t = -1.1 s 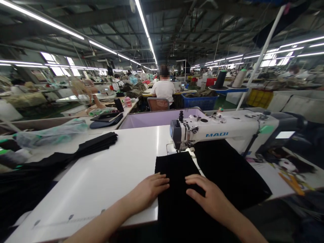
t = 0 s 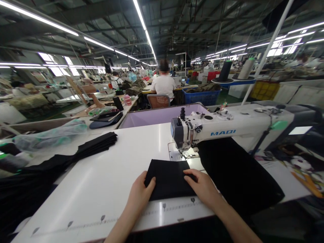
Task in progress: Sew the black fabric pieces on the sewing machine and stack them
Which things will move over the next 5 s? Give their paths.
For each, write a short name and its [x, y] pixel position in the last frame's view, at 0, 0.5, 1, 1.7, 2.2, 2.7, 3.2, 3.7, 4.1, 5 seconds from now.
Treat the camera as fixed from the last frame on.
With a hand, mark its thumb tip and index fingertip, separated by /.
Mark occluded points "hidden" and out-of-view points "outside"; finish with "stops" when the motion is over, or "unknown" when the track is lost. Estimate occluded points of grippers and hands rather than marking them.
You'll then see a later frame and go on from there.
black fabric piece: [169, 179] [170, 180] [170, 182] [167, 180] [165, 173] [165, 172] [165, 170] [163, 156] [163, 149] [163, 146]
left hand: [154, 177]/[153, 182] [154, 177]/[151, 183] [149, 175]/[149, 170] [180, 177]/[185, 166] [179, 170]/[184, 160] [179, 170]/[183, 160] [184, 193]/[191, 184] [181, 173]/[186, 167] [178, 162]/[183, 157] [154, 150]/[157, 147]
right hand: [187, 175]/[184, 173] [187, 174]/[183, 171] [187, 176]/[184, 175] [187, 175]/[181, 171] [185, 172]/[181, 165] [184, 171]/[181, 165] [192, 189]/[187, 180] [186, 171]/[182, 168] [185, 167]/[181, 165] [188, 174]/[185, 170]

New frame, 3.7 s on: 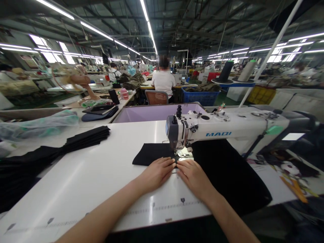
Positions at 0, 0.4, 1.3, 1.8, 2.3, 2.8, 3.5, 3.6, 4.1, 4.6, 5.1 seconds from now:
black fabric piece: [156, 155] [156, 147] [156, 144] [157, 173] [156, 174] [158, 171] [157, 169] [157, 168] [156, 152] [155, 147] [155, 146]
left hand: [173, 173]/[179, 167] [171, 161]/[176, 156] [147, 147]/[151, 145] [156, 178]/[163, 166] [172, 174]/[175, 162] [173, 170]/[176, 158] [173, 191]/[181, 182] [173, 192]/[180, 183] [172, 170]/[177, 165] [171, 158]/[174, 154] [169, 151]/[171, 145]
right hand: [179, 171]/[175, 168] [177, 166]/[174, 164] [180, 174]/[177, 169] [171, 178]/[168, 167] [177, 177]/[175, 170] [177, 175]/[175, 166] [181, 190]/[178, 180] [182, 190]/[178, 181] [177, 170]/[175, 169] [177, 171]/[174, 164] [179, 171]/[175, 165]

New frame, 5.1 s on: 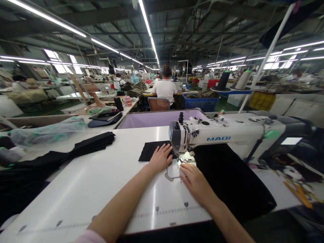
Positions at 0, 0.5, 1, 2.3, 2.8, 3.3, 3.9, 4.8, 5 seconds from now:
black fabric piece: [158, 151] [160, 175] [161, 174] [161, 165] [160, 153] [157, 151] [137, 149] [131, 151] [131, 151]
black fabric piece: [234, 180] [234, 180] [234, 180] [234, 180] [234, 180] [234, 180] [231, 175] [173, 198] [173, 203]
left hand: [172, 156]/[173, 150] [180, 190]/[179, 168] [182, 187]/[181, 166] [178, 189]/[182, 181] [176, 170]/[179, 165] [173, 164]/[175, 157] [151, 162]/[148, 150] [149, 207]/[169, 198] [154, 218]/[170, 203]
right hand: [182, 175]/[178, 169] [183, 183]/[179, 178] [185, 181]/[181, 175] [185, 185]/[180, 179] [181, 170]/[178, 168] [189, 173]/[186, 172] [209, 172]/[212, 181] outside/[182, 208] [209, 229]/[182, 216]

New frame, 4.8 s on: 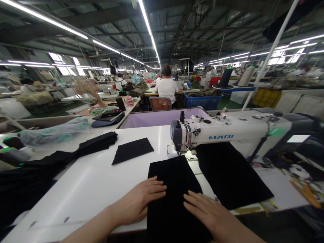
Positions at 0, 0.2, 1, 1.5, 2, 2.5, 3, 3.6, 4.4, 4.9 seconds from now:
black fabric piece: [175, 196] [174, 201] [171, 182] [173, 184] [171, 188] [171, 189] [162, 179] [163, 171] [163, 171] [163, 163]
left hand: [152, 204]/[172, 196] [157, 216]/[172, 200] [157, 171]/[153, 183] [157, 173]/[151, 183] [152, 172]/[150, 177] [151, 176]/[154, 173] [177, 173]/[183, 167] [177, 167]/[184, 163] [178, 174]/[184, 168] [179, 186]/[184, 180]
right hand: [212, 242]/[184, 205] [211, 227]/[184, 213] [190, 183]/[186, 179] [191, 184]/[187, 181] [189, 184]/[188, 178] [190, 185]/[189, 179] [182, 175]/[178, 168] [182, 171]/[180, 166] [184, 179]/[182, 173] [186, 185]/[181, 179]

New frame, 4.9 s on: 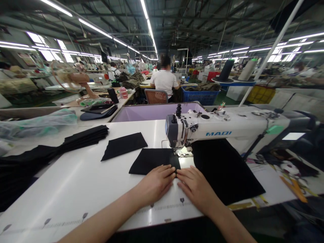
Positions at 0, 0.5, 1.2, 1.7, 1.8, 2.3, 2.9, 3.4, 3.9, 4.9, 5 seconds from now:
black fabric piece: [156, 161] [155, 148] [151, 148] [158, 149] [147, 153] [158, 177] [157, 174] [156, 171] [156, 168] [154, 152] [154, 148]
left hand: [173, 184]/[178, 177] [171, 163]/[174, 160] [167, 161]/[167, 150] [149, 151]/[155, 146] [138, 142]/[137, 134] [161, 189]/[167, 172] [172, 175]/[175, 163] [171, 171]/[175, 159] [171, 170]/[175, 158] [170, 170]/[175, 164] [169, 164]/[174, 159]
right hand: [180, 182]/[175, 177] [175, 166]/[172, 165] [182, 175]/[180, 168] [182, 177]/[180, 170] [182, 177]/[180, 170] [169, 177]/[166, 167] [176, 176]/[174, 166] [175, 172]/[173, 163] [175, 172]/[173, 163] [177, 171]/[173, 167] [176, 167]/[173, 165]

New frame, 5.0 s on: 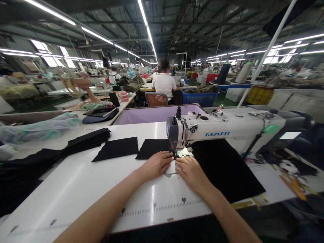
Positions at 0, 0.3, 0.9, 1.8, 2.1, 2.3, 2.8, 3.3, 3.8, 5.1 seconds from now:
black fabric piece: [155, 149] [155, 148] [159, 134] [120, 148] stops
black fabric piece: [225, 169] [225, 169] [225, 166] [178, 194] [170, 196] [168, 184] [169, 178] [168, 178] [170, 179] [157, 170]
left hand: [171, 165]/[175, 160] [169, 160]/[173, 155] [149, 140]/[158, 134] [141, 222]/[172, 201] [157, 214]/[174, 209] [152, 187]/[155, 194] [149, 177]/[153, 175] [156, 170]/[153, 174] [155, 171]/[150, 174] [172, 170]/[177, 160]
right hand: [177, 168]/[174, 165] [185, 170]/[182, 167] [206, 164]/[208, 173] [208, 235]/[185, 202] [206, 220]/[179, 200] [195, 202]/[182, 187] [187, 179]/[181, 172] [188, 178]/[183, 174] [188, 177]/[183, 174] [178, 170]/[175, 164]

